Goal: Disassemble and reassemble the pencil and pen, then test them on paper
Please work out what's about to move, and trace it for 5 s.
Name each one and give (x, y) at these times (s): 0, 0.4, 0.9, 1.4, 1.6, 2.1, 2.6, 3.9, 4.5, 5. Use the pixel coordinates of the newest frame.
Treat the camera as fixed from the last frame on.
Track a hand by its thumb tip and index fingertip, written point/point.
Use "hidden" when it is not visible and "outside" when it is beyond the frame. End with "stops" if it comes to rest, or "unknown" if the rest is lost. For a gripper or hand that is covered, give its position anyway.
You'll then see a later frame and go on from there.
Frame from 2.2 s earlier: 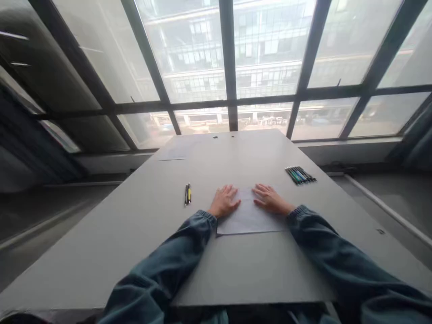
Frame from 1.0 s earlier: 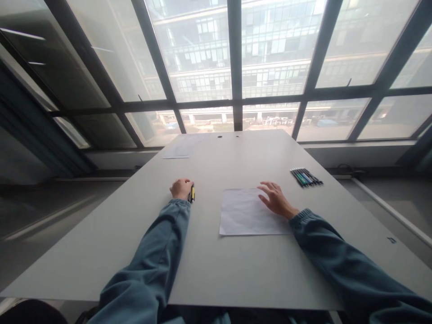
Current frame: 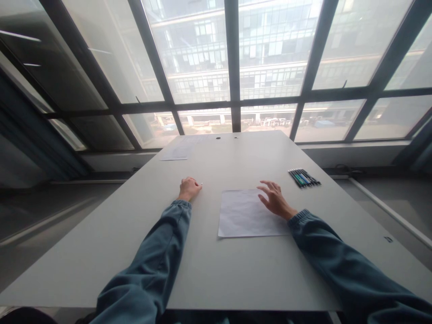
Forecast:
yellow mechanical pencil with black grip: (211, 191) (221, 189) (246, 191) (248, 188) stops
left hand: (201, 186)/(199, 188) (219, 175)/(219, 177) (236, 187)/(236, 188) (236, 188)/(236, 185) (235, 189)/(234, 184) (235, 189)/(235, 186) (234, 188)/(235, 186) (234, 187)/(234, 188) stops
right hand: (260, 195)/(257, 188) (259, 193)/(256, 191) (258, 194)/(254, 195) (261, 191)/(258, 190) (262, 189)/(259, 189) stops

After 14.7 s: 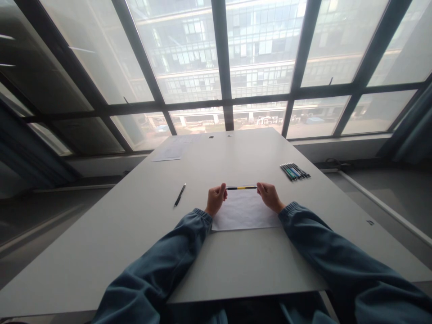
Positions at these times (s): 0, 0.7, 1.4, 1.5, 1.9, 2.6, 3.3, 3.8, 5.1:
left hand: (225, 184)/(226, 198) (225, 184)/(226, 198) (225, 183)/(227, 199) (225, 184)/(227, 199) (225, 184)/(226, 200) (230, 186)/(230, 188) (231, 188)/(231, 186) (231, 189)/(231, 193) (230, 187)/(229, 195)

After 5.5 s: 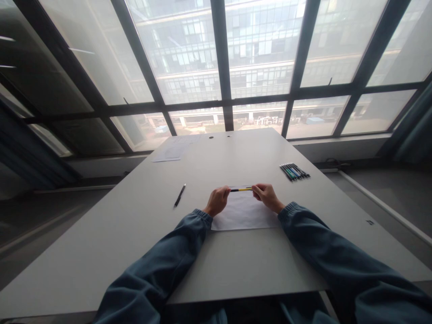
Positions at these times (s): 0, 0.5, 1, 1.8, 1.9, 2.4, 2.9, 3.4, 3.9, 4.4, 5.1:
left hand: (230, 189)/(228, 197) (229, 187)/(233, 196) (231, 188)/(231, 187) (227, 186)/(231, 186) (228, 186)/(230, 182) (233, 190)/(231, 186) (231, 188)/(231, 188) (230, 187)/(230, 195) (222, 184)/(228, 188) (232, 189)/(231, 187) (231, 188)/(230, 191)

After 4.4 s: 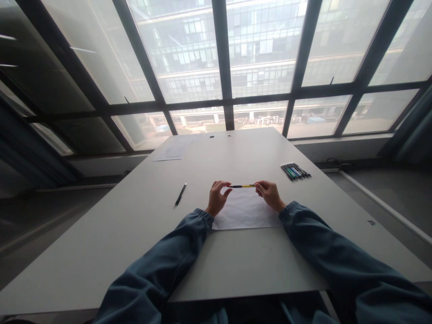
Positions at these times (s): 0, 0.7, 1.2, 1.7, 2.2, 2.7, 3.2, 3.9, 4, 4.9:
yellow mechanical pencil with black grip: (244, 186) (244, 185) (243, 187) (244, 187) (245, 185) (246, 185) (247, 185) (262, 177) (263, 177) (247, 188)
left hand: (232, 188)/(231, 186) (231, 187)/(230, 190) (229, 186)/(225, 195) (230, 187)/(232, 194) (228, 185)/(231, 185) (231, 187)/(234, 184) (232, 187)/(232, 188) (226, 184)/(227, 185) (226, 184)/(227, 185) (233, 189)/(234, 191)
right hand: (256, 184)/(254, 187) (255, 184)/(254, 187) (255, 185)/(254, 189) (255, 184)/(254, 188) (257, 183)/(256, 188) (257, 182)/(257, 188) (258, 181)/(257, 184) (271, 175)/(269, 178) (272, 175)/(270, 177) (257, 188)/(255, 186)

